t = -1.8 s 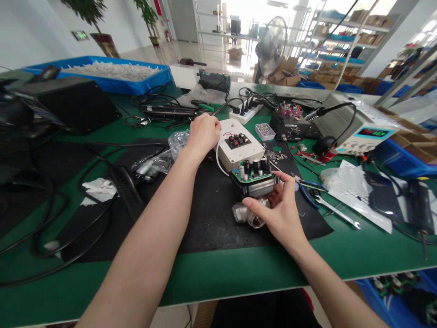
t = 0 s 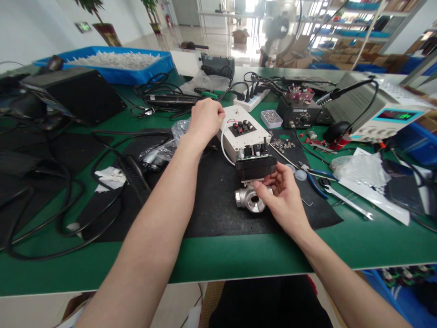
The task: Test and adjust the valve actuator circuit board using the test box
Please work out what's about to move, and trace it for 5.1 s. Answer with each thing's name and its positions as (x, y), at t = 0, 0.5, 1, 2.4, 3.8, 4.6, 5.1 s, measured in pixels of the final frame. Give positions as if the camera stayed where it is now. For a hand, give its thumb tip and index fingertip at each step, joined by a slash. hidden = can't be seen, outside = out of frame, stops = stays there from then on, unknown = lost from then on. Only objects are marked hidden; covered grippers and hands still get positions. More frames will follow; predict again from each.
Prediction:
valve actuator with green circuit board: (255, 175) (256, 175) (256, 176) (277, 202) (276, 199) (270, 184) (262, 181)
left hand: (222, 114)/(226, 116) (221, 113)/(226, 116) (222, 113)/(227, 116) (274, 199)/(290, 191) (271, 193)/(285, 191) (265, 170)/(269, 163) (261, 164)/(262, 158)
right hand: (254, 184)/(270, 166) (254, 184)/(271, 168) (254, 186)/(271, 169) (272, 215)/(285, 182) (250, 223)/(284, 175) (243, 202)/(276, 163) (277, 174)/(270, 158)

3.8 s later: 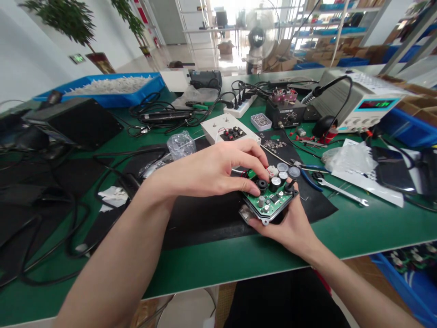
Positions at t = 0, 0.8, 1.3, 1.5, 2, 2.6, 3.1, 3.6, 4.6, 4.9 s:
valve actuator with green circuit board: (268, 197) (262, 183) (254, 182) (256, 180) stops
left hand: (260, 191)/(272, 188) (253, 171)/(258, 164) (250, 165)/(252, 160) (251, 166)/(251, 160) (250, 164)/(251, 158) (250, 164)/(252, 158) (249, 164)/(250, 158) (247, 165)/(251, 154) stops
right hand: (247, 222)/(274, 173) (238, 203)/(266, 163) (266, 173)/(260, 159) stops

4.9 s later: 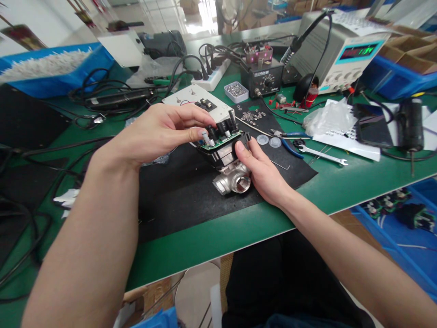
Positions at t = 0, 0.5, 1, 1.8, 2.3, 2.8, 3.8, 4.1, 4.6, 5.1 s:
valve actuator with green circuit board: (225, 154) (224, 153) (226, 154) (232, 173) stops
left hand: (211, 136)/(216, 124) (209, 133)/(214, 124) (212, 134)/(215, 128) (219, 170)/(234, 161) (220, 168)/(232, 163) (220, 166)/(233, 162) (221, 166)/(232, 162) (221, 165)/(231, 163) (221, 166)/(231, 163) (214, 170)/(231, 159)
right hand: (235, 144)/(230, 133) (233, 148)/(231, 132) (236, 152)/(234, 132) (244, 190)/(246, 146) (243, 186)/(247, 149) stops

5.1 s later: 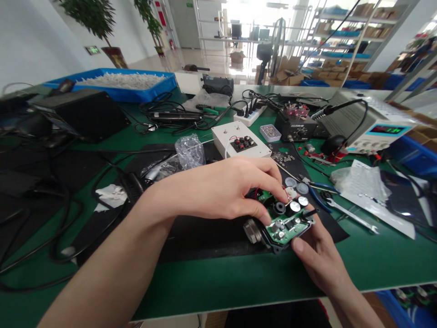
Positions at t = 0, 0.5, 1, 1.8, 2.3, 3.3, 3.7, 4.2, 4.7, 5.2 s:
valve actuator with green circuit board: (281, 219) (278, 217) (271, 199) (273, 192) stops
left hand: (273, 216)/(292, 211) (220, 132)/(221, 129) (225, 129)/(225, 131) (229, 129)/(227, 131) (235, 130)/(228, 132) (237, 128)/(228, 132) (235, 129)/(228, 133) (229, 130)/(228, 133) stops
right hand: (290, 236)/(291, 196) (288, 261)/(276, 174) (275, 206)/(269, 172) (284, 182)/(273, 169) (284, 181)/(274, 169) (281, 181)/(275, 173) (280, 181)/(273, 173) (279, 180)/(273, 173) (281, 181)/(274, 171) (281, 181)/(273, 170)

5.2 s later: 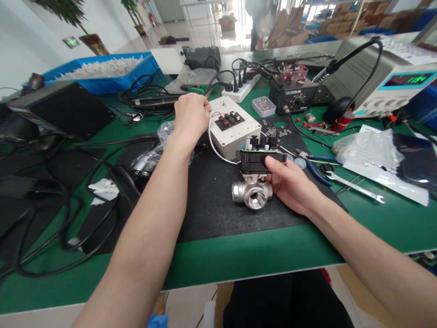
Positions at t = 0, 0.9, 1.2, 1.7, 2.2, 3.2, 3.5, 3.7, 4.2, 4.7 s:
right hand: (265, 156)/(260, 146) (266, 156)/(260, 148) (265, 157)/(262, 149) (264, 157)/(261, 149) (263, 158)/(261, 149) (264, 157)/(259, 150) (265, 157)/(259, 148) (264, 158)/(260, 148) (265, 156)/(261, 146) (271, 187)/(266, 146)

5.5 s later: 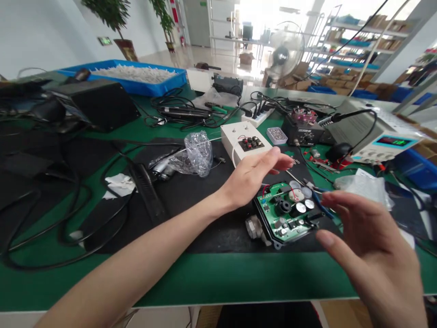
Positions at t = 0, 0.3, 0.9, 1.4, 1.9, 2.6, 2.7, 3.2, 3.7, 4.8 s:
valve actuator with green circuit board: (283, 214) (283, 214) (280, 213) (279, 211) (279, 211) (279, 211) (279, 211) (279, 211) (281, 216) (274, 193)
left hand: (282, 147)/(296, 168) (279, 185)/(285, 186) (273, 203)/(281, 181) (275, 206)/(275, 173) (276, 207)/(272, 170) (276, 207)/(270, 170) (275, 206)/(270, 170) (278, 210)/(272, 168) (231, 135)/(228, 134) (234, 128)/(234, 130)
right hand: (315, 226)/(334, 196) (294, 213)/(293, 198) (293, 213)/(289, 199) (292, 211)/(288, 201) (293, 210)/(287, 199) (292, 210)/(287, 199) (292, 210)/(287, 199) (293, 215)/(290, 195) (290, 245)/(284, 179) (289, 187)/(286, 174)

